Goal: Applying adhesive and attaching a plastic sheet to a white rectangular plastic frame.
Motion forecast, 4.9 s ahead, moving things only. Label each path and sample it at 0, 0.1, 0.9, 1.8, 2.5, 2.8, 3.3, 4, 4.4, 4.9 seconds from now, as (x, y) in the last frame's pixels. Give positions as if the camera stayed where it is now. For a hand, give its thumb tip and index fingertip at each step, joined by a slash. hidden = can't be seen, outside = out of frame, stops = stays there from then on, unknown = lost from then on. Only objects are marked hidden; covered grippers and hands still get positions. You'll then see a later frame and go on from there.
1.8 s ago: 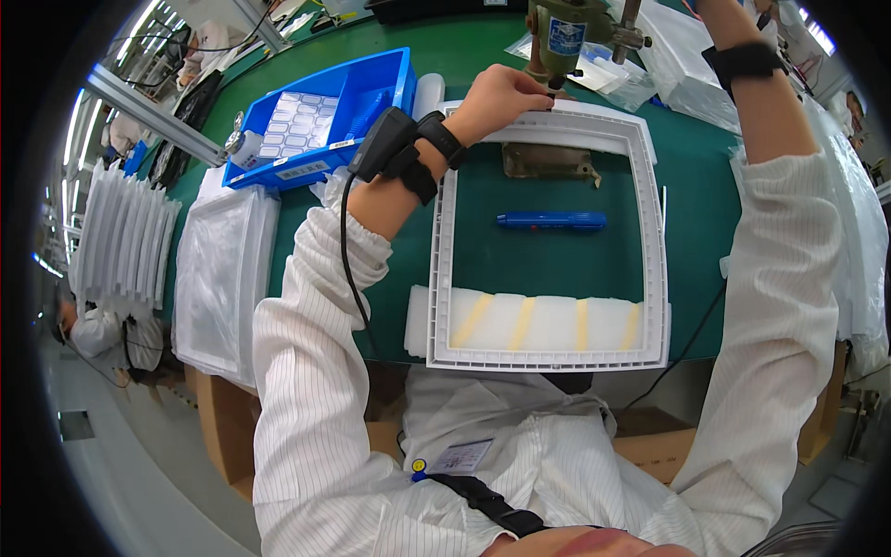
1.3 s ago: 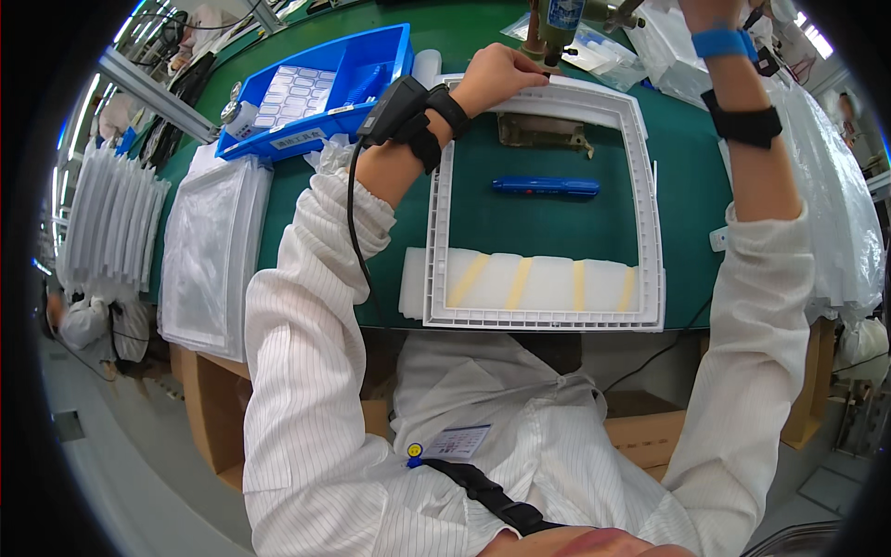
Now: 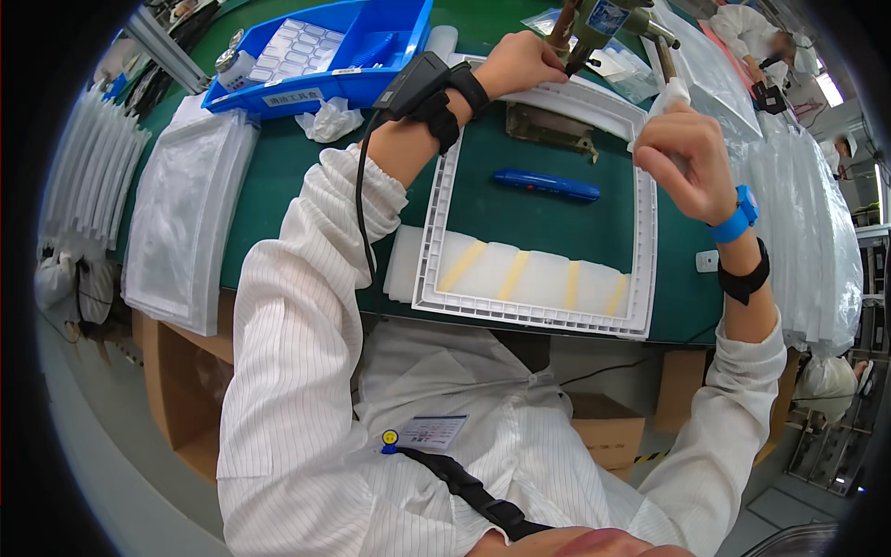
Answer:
white rectangular plastic frame: (540, 198) (538, 197) (541, 195) (545, 197) (554, 198) (562, 232) (557, 176) stops
press lever with white-wrapped handle: (671, 92) (667, 95) (644, 105) (681, 1) (673, 5) (669, 7) (662, 10) (662, 10) (669, 15) (682, 23)
small black piece: (568, 72) (569, 69) (569, 75) (569, 78) (519, 74) (451, 109) (412, 206) (511, 77) (568, 65) (582, 67)
left hand: (566, 82)/(559, 68) (565, 80)/(558, 66) (565, 84)/(559, 72) (568, 84)/(563, 75) (514, 81)/(510, 70) (448, 119)/(438, 110) (411, 210)/(418, 208) (504, 86)/(502, 74) (564, 68)/(558, 60) (564, 74)/(557, 65)
right hand: (649, 152)/(663, 162) (636, 159)/(661, 169) (595, 158)/(611, 171) outside (647, 245)/(658, 244) (672, 205)/(675, 197) (597, 96)/(587, 81) (667, 72)/(655, 61) outside unknown

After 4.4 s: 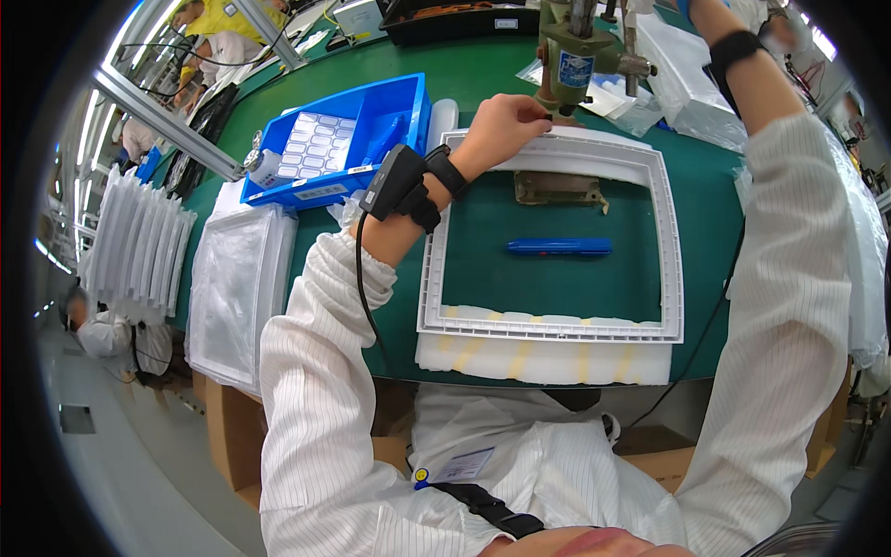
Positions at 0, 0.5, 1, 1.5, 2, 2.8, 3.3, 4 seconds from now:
press lever with white-wrapped handle: (631, 31) (643, 36) (661, 69) (660, 69) (643, 118) (653, 138) (637, 110) (640, 143)
right hand: outside outside outside (711, 37)/(688, 29) (711, 119)/(690, 109) (703, 122)/(668, 97) (707, 61)/(677, 74) (671, 167)/(650, 174)

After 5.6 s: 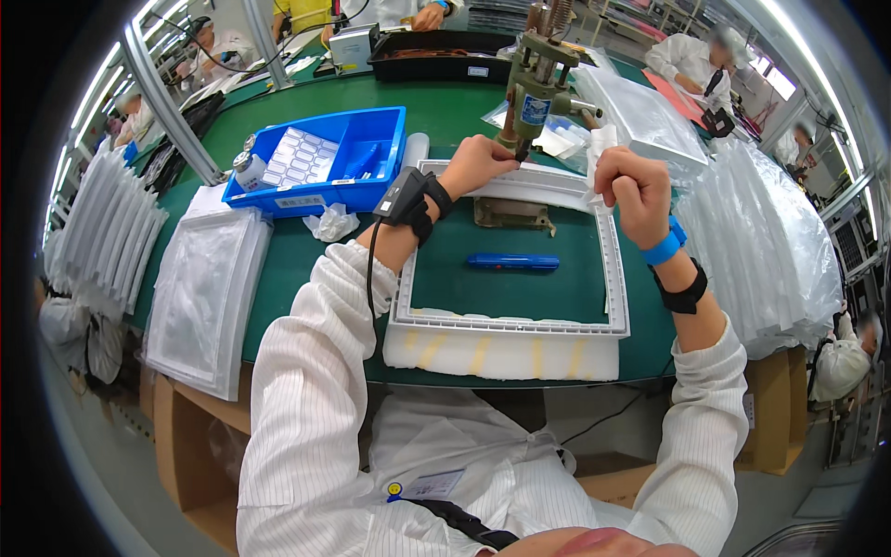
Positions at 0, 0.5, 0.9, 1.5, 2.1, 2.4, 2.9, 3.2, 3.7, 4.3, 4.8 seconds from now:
white rectangular plastic frame: (511, 251) (510, 249) (510, 251) (509, 252) (510, 247) (510, 248) (511, 246) (509, 247) (513, 247) (515, 248) (485, 284)
press lever with white-wrapped handle: (603, 143) (596, 150) (593, 156) (580, 172) (579, 170) (579, 171) (622, 117) (591, 37) (583, 59) stops
small black piece: (518, 160) (518, 159) (519, 160) (519, 161) (516, 162) (518, 163) (519, 158) (519, 158) (519, 155) (508, 156) (414, 198)
left hand: (516, 164)/(510, 157) (516, 164)/(510, 156) (517, 166)/(510, 157) (517, 167)/(511, 160) (516, 169)/(509, 160) (516, 169)/(511, 161) (517, 166)/(512, 159) (514, 167)/(510, 159) (515, 164)/(511, 158) (509, 163)/(503, 156) (418, 200)/(413, 201)
right hand: (620, 177)/(606, 187) (613, 189)/(601, 195) (605, 205)/(595, 207) (565, 233)/(568, 237) (562, 234)/(567, 237) (562, 235)/(566, 238) (642, 81)/(624, 84) outside (626, 128)/(632, 132) (626, 270)/(633, 275) (580, 213)/(585, 207)

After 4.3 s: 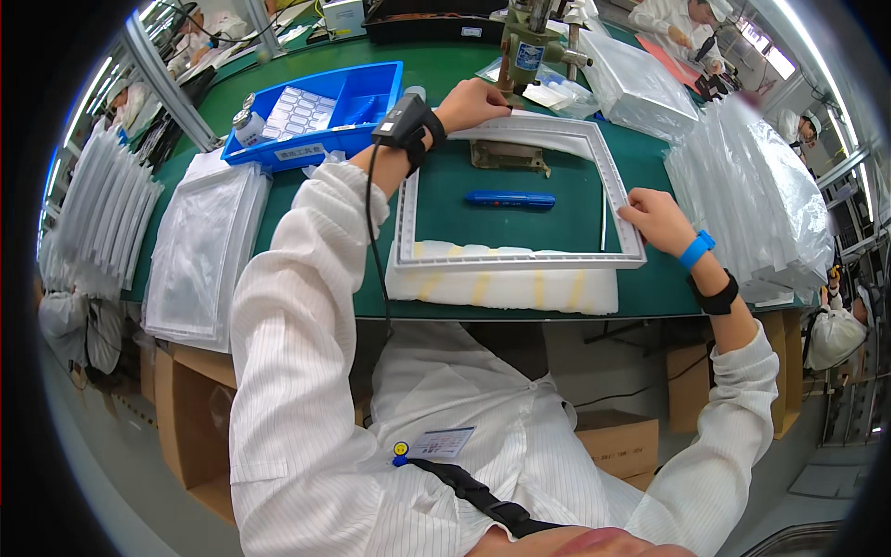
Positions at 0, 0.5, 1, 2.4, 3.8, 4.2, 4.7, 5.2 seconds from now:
white rectangular plastic frame: (517, 189) (487, 223) (516, 207) (524, 213) (511, 215) stops
press lever with white-wrapped handle: (576, 17) (576, 17) (576, 17) (600, 32) (589, 77) (587, 91) (578, 94) (572, 103)
small black piece: (508, 104) (418, 140) (424, 175) (536, 105) (517, 106) stops
left hand: (510, 111)/(503, 105) (422, 141)/(417, 144) (425, 164)/(423, 168) (537, 111)/(531, 103) (519, 113)/(513, 105) stops
right hand: (625, 210)/(632, 216) (579, 157)/(583, 152) (548, 122)/(534, 110) outside (645, 67)/(632, 65) (635, 117)/(614, 105) (617, 115)/(588, 117) (587, 155)/(580, 159)

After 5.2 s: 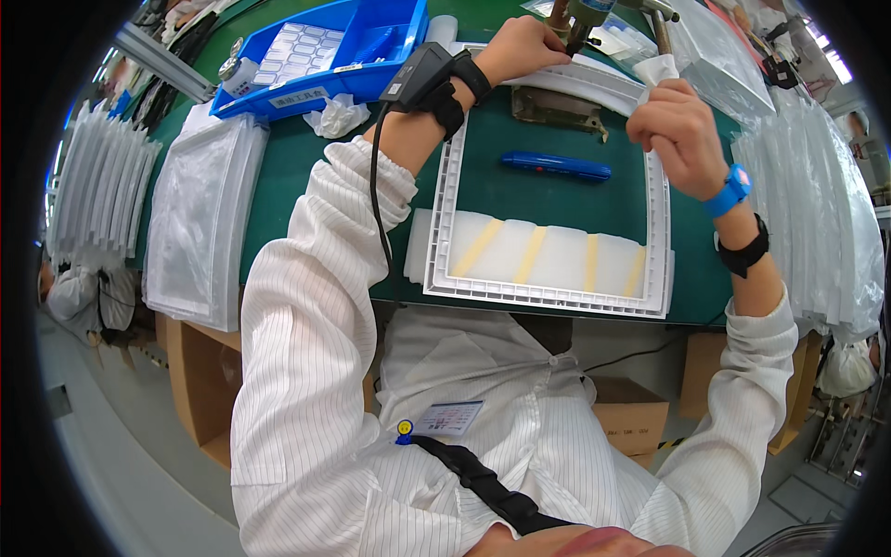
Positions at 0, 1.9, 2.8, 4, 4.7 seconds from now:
white rectangular plastic frame: (551, 178) (557, 180) (571, 219) (543, 155) (565, 159)
white foam pad with yellow tape: (540, 256) (540, 256) (540, 256) (542, 269) (542, 276)
left hand: (568, 61)/(557, 49) (560, 62)/(555, 52) (528, 43)/(521, 35) (449, 346)/(456, 343) (498, 172)/(509, 161)

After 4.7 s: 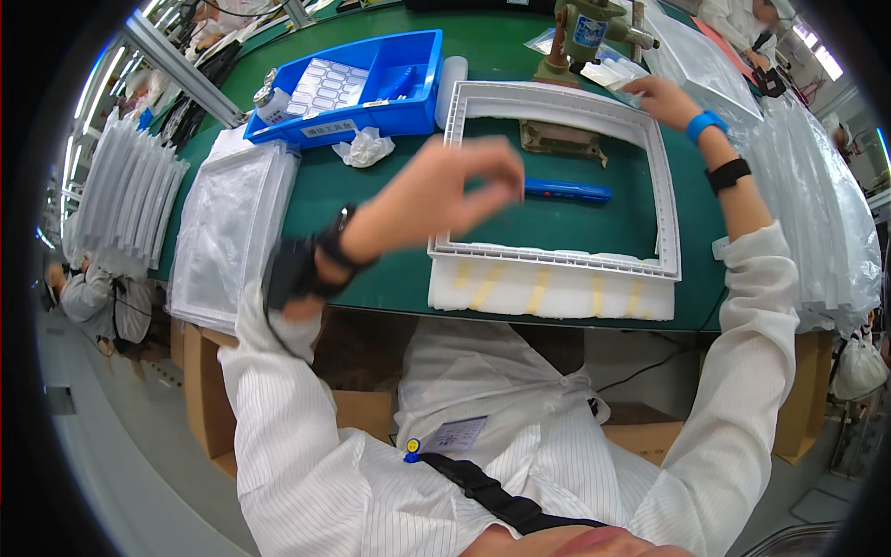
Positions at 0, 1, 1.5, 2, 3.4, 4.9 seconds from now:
white rectangular plastic frame: (558, 180) (546, 192) (546, 186) (548, 182) (552, 189) (550, 197)
press lever with white-wrapped handle: hidden hidden hidden (673, 40) (639, 86) (632, 92)
left hand: (503, 194)/(511, 185) (557, 94)/(551, 86) (554, 95)/(547, 86) (559, 93)/(551, 85) (566, 99)/(559, 89) (557, 95)/(545, 85)

